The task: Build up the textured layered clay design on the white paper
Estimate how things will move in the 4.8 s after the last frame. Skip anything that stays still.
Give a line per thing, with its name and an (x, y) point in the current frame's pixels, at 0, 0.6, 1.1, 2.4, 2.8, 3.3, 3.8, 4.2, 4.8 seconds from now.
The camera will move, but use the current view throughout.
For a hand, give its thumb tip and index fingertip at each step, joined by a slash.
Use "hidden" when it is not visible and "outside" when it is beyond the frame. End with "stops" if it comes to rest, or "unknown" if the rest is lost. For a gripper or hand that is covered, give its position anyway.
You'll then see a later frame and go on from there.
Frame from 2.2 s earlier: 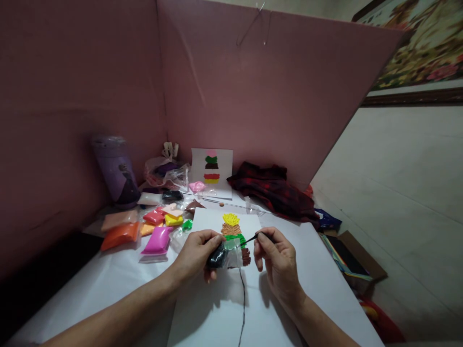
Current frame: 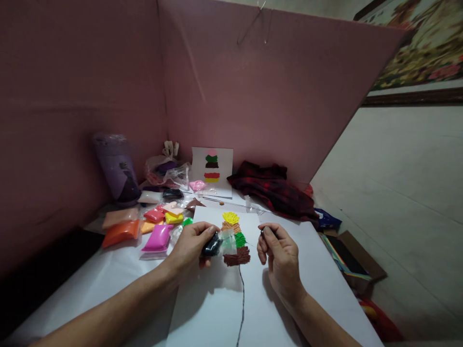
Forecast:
small piece of black clay: (262, 231) (256, 233) (255, 233) (247, 242) (253, 248) (256, 244) (259, 240) (256, 240) (254, 246)
right hand: (265, 228)/(261, 230) (259, 229)/(254, 228) (258, 230)/(253, 231) (237, 244)/(235, 241) (241, 245)/(244, 256) (254, 234)/(257, 248) (249, 239)/(255, 244) (247, 239)/(251, 246) (241, 242)/(244, 250)

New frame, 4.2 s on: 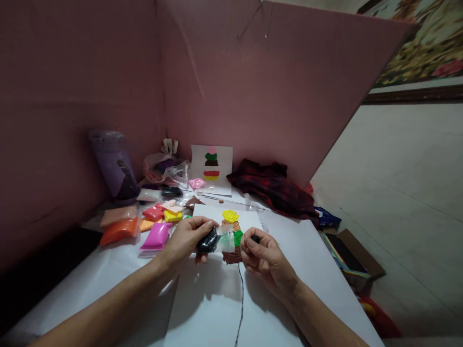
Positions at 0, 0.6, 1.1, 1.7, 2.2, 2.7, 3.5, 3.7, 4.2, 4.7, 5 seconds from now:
small piece of black clay: (255, 238) (254, 244) (252, 248) (251, 250) stops
right hand: (247, 237)/(251, 244) (241, 240)/(244, 248) (237, 248)/(241, 255) (237, 249)/(239, 256) (233, 251)/(236, 259) (236, 249)/(235, 256) (236, 252)/(230, 249) stops

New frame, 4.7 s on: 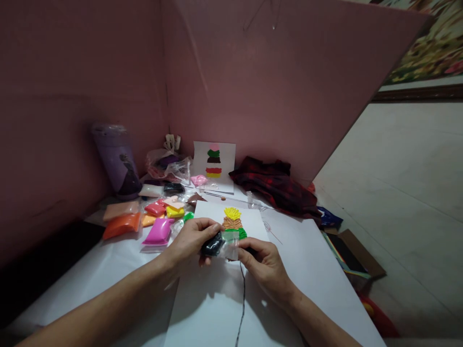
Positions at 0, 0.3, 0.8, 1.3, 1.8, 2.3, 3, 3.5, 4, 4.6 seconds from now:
clear bag of black clay: (218, 245) (218, 244) (218, 243) (218, 242) (218, 242) (222, 240) (222, 237) (223, 239) (221, 236) (223, 241)
small piece of black clay: (251, 252) (252, 251) (254, 249) (254, 245) hidden hidden hidden hidden (251, 235) hidden
left hand: (225, 224)/(224, 232) (223, 224)/(223, 231) (223, 222)/(223, 230) (223, 222)/(223, 230) (223, 223)/(223, 230) (228, 227)/(226, 226) (227, 231)/(224, 224) (228, 233)/(226, 226) (226, 228)/(222, 223) (229, 236)/(227, 229)
right hand: (235, 250)/(230, 252) (236, 248)/(231, 249) (239, 246)/(233, 247) (241, 242)/(237, 246) (245, 235)/(245, 240) (247, 233)/(246, 237) (246, 234)/(240, 239) (238, 243)/(231, 245) (256, 226)/(247, 225) (247, 233)/(245, 229)

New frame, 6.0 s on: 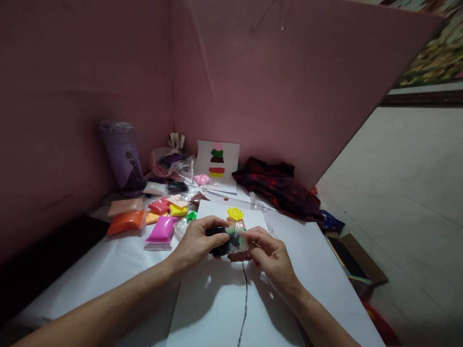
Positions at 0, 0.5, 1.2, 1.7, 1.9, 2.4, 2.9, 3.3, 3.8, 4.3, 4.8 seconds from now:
clear bag of black clay: (226, 241) (227, 243) (223, 243) (226, 250) (219, 263) (226, 268) (228, 269) (214, 240) (188, 230) (186, 227) (186, 227)
left hand: (233, 235)/(230, 229) (236, 244)/(231, 231) (237, 240)/(230, 229) (240, 239)/(235, 242) (239, 240)/(233, 248) (239, 250)/(235, 250) (239, 248)/(235, 250) (220, 217)/(218, 222) (200, 201)/(200, 196) (230, 197)/(227, 194) (228, 198)/(229, 197)
right hand: (247, 243)/(240, 237) (245, 256)/(232, 234) (251, 246)/(241, 238) (241, 249)/(243, 261) (237, 255)/(242, 270) (241, 250)/(245, 263) (242, 251)/(247, 264) (246, 240)/(241, 238) (251, 235)/(256, 243) (253, 237)/(255, 248) (252, 236)/(253, 246)

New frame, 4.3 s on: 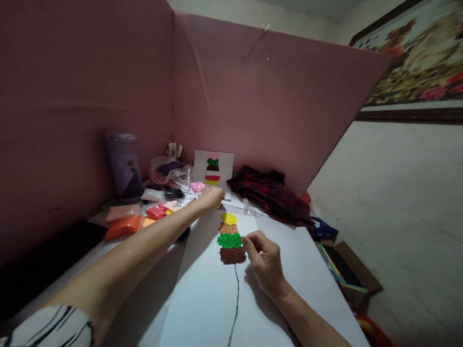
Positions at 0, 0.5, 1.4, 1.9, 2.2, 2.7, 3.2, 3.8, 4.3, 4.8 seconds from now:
left hand: (224, 203)/(222, 200) (223, 204)/(224, 203) (248, 223)/(242, 236) (238, 235)/(233, 249) (236, 234)/(232, 249) (239, 234)/(233, 251) (240, 233)/(233, 247) (240, 230)/(235, 242) (241, 235)/(238, 237) (241, 238)/(240, 241)
right hand: (244, 238)/(247, 249) (243, 238)/(245, 248) (246, 238)/(245, 240) (244, 242)/(238, 239) (241, 246)/(232, 245) (240, 245)/(235, 247) (242, 243)/(236, 244) (243, 239)/(238, 238) (243, 237)/(240, 240) (247, 233)/(251, 250)

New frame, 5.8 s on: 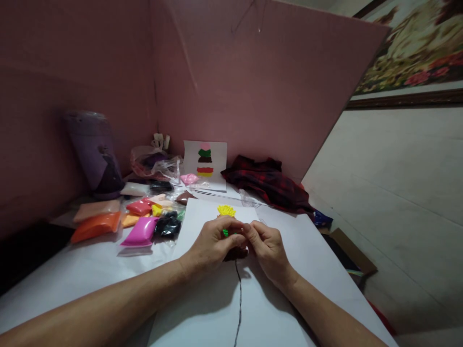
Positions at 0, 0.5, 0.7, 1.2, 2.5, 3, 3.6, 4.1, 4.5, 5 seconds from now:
left hand: (242, 235)/(245, 229) (244, 229)/(242, 235) (242, 227)/(239, 234) (237, 229)/(240, 232) (238, 227)/(238, 232) (236, 225)/(236, 232) (238, 229)/(241, 225) (238, 223)/(239, 232) (239, 225)/(242, 230) (241, 227)/(242, 227)
right hand: (245, 225)/(247, 245) (249, 222)/(246, 234) (242, 227)/(240, 228) (247, 222)/(250, 240) (243, 225)/(243, 233) (246, 224)/(248, 246) (252, 220)/(250, 244) (241, 228)/(243, 220) (243, 227)/(241, 228) (244, 226)/(245, 231)

